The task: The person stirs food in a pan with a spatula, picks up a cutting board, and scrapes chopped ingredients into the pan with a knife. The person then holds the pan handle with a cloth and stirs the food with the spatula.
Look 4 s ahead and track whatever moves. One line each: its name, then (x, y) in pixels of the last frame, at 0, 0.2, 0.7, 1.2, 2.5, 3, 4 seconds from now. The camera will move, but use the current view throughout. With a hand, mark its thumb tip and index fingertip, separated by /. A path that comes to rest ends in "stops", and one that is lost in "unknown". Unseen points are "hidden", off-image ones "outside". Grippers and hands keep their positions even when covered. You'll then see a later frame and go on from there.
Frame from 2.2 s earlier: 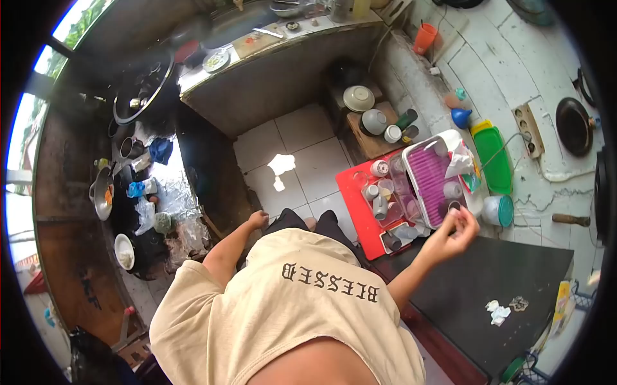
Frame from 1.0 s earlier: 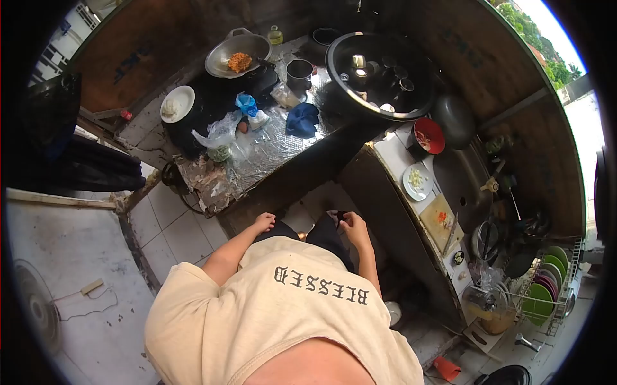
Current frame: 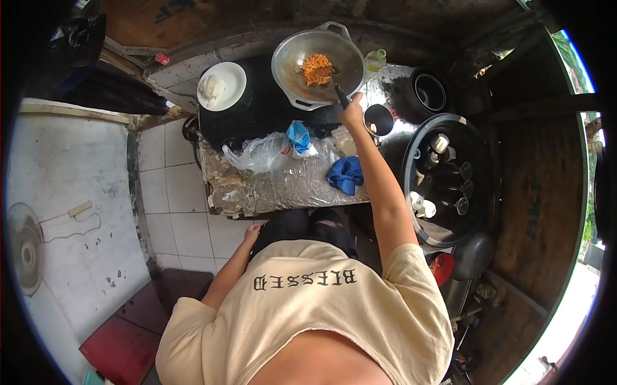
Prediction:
black-handled slotted spatula: (336, 89) (344, 82) (332, 55) (331, 64) (358, 68) (369, 73) (358, 80)
blue cloth: (344, 174) (344, 174) (344, 174) (344, 174) (351, 172) (319, 165) (294, 127)
left hand: (260, 225)/(262, 223) (258, 217)/(261, 217) (260, 220)/(261, 219) (263, 220)/(264, 218) (342, 184)/(348, 180) (306, 147)/(312, 147) (282, 113)/(297, 113)
right hand: (340, 108)/(353, 95) (355, 101)/(358, 87) (336, 70)/(339, 57) (342, 79)/(342, 68) (374, 89)/(376, 77) (386, 104)/(388, 92) (371, 102)/(370, 99)

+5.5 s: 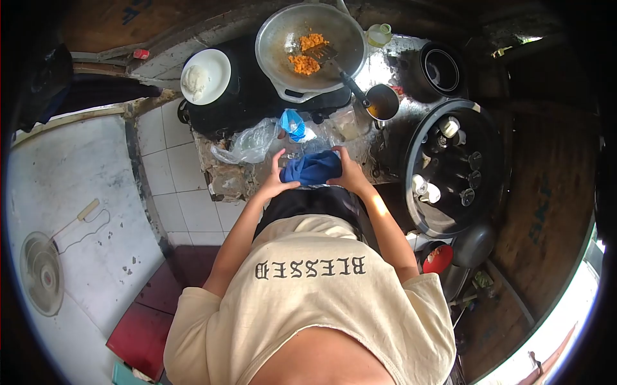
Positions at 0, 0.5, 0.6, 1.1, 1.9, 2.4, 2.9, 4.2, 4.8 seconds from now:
black-handled slotted spatula: (344, 77) (344, 77) (344, 77) (344, 77) (316, 70) (326, 51) (349, 40) (309, 51) (328, 64)
blue cloth: (310, 168) (301, 163) (299, 153) (281, 95) (275, 92) (270, 89) (262, 83) stops
left hand: (300, 184)/(291, 157) (302, 168)/(292, 157) (306, 174)/(304, 165) (282, 99)/(289, 99) (265, 82)/(267, 89) (260, 78)/(261, 84) (254, 72)/(255, 78) stops
right hand: (330, 179)/(333, 157) (309, 161)/(313, 156) (301, 160)/(304, 154) (286, 102)/(294, 91) (324, 94)/(328, 81) (341, 70)/(339, 60) (365, 56)/(367, 49) (319, 66)/(322, 55) (345, 66)/(346, 67)

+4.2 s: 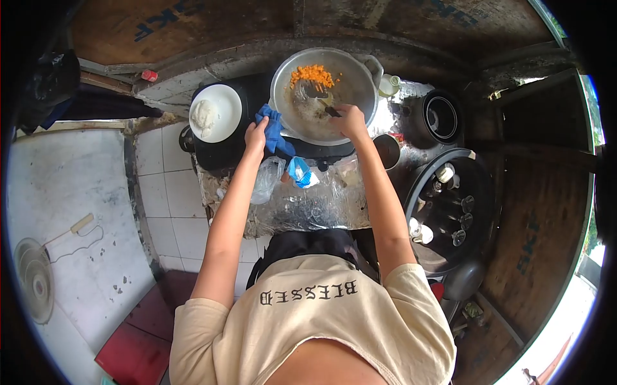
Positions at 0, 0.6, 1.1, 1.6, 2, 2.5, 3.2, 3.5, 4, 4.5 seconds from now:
black-handled slotted spatula: (324, 104) (341, 119) (368, 123) (332, 127) (331, 122) (342, 101) (325, 109) (366, 122) (340, 131) (339, 120)
right hand: (333, 121)/(335, 108) (357, 123)/(357, 122) (375, 130)/(376, 130) (345, 138)/(345, 132) (346, 130)/(347, 125) (358, 115)/(354, 110) (343, 122)/(340, 115) (377, 134)/(377, 132) (354, 139)/(355, 136) (356, 128)/(356, 126)

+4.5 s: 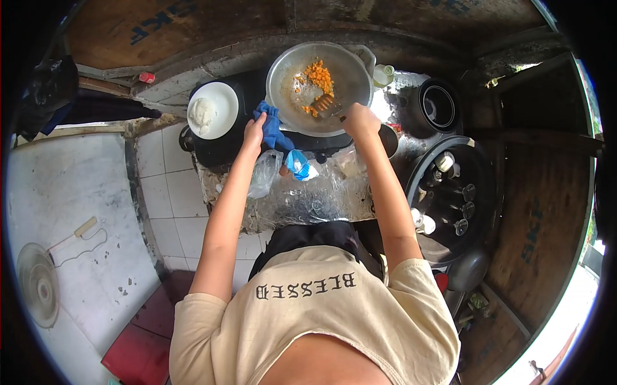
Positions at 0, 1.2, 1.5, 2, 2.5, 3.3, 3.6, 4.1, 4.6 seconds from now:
black-handled slotted spatula: (335, 112) (350, 99) (346, 96) (328, 108) stops
blue cloth: (272, 126) (271, 129) (257, 147) (314, 210) (306, 195) stops
kitchen knife: hidden hidden hidden (395, 338) (395, 338) (395, 338) (395, 338) (394, 341) (396, 351)
left hand: (264, 110)/(266, 116) (265, 114)/(266, 121) (242, 141)/(247, 138) (316, 217)/(310, 207) (309, 214)/(310, 205) (384, 332)/(389, 327) (383, 329)/(389, 323) (390, 329)/(392, 326) (389, 334)/(391, 331)
right hand: (350, 117)/(351, 115) (365, 114)/(365, 109) (362, 123)/(361, 105) (355, 179)/(368, 164) (374, 281)/(384, 277) (384, 349)/(388, 351) (382, 344)/(384, 347) (382, 345)/(385, 347) (391, 359)/(390, 357)

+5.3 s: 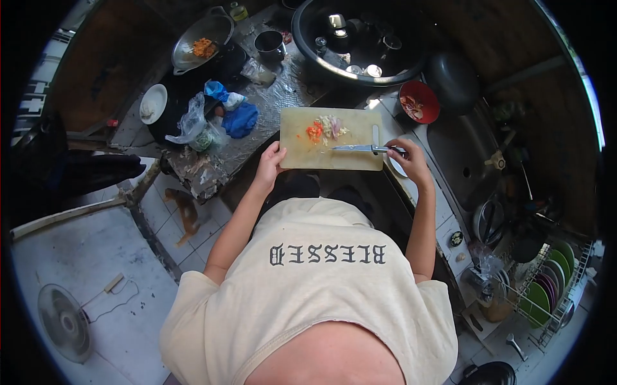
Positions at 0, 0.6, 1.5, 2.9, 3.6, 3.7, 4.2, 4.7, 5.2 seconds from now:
pale yellow cutting board: (331, 139) (227, 102) (195, 47) (193, 48) (187, 51) (187, 51) (182, 52) (183, 50) (264, 58)
kitchen knife: (369, 148) (249, 99) (215, 27) (183, 35) (192, 20) (186, 22) (184, 17) (184, 20) (283, 38)
left hand: (285, 148)/(292, 144) (193, 128)/(199, 121) (169, 71)/(174, 70) (167, 63)/(172, 62) (161, 68)/(166, 67) (161, 68)/(166, 67) (160, 68)/(165, 67) (158, 70)/(163, 68) (218, 59)/(226, 58)
right hand: (388, 154)/(390, 148) (264, 91)/(265, 86) (230, 20)/(232, 17) (195, 34)/(202, 33) (201, 21)/(208, 22) (199, 24)/(205, 28) (198, 20)/(199, 17) (205, 29)/(207, 26) (301, 62)/(307, 68)

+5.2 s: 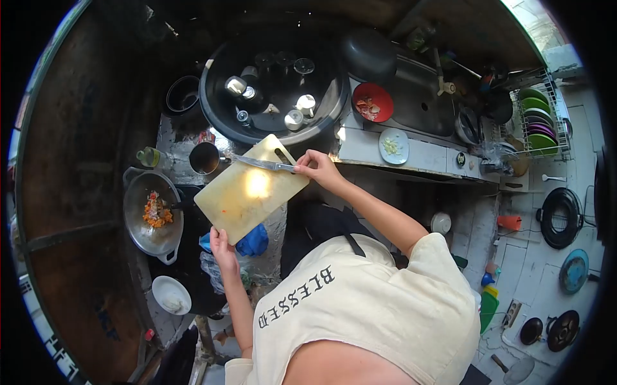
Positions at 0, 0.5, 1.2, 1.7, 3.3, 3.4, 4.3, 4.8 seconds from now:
pale yellow cutting board: (252, 189) (411, 157) (438, 146) (441, 141) (432, 151) (437, 150) (432, 154) hidden
kitchen knife: (268, 165) (428, 150) (451, 142) (453, 140) (443, 150) (443, 150) (443, 150) hidden
left hand: (221, 229)/(222, 220) (386, 169)/(386, 163) (421, 145)/(420, 143) (427, 139)/(426, 138) (421, 161)/(414, 149) (426, 162)/(422, 151) (333, 271)/(334, 269) (304, 269)/(300, 268)
right hand: (295, 169)/(303, 168) (558, 217)/(554, 192) (578, 253)/(586, 249) (580, 221)/(583, 215) (554, 179)/(552, 183) (564, 192)/(565, 191) (378, 203)/(372, 196) (321, 216)/(315, 211)

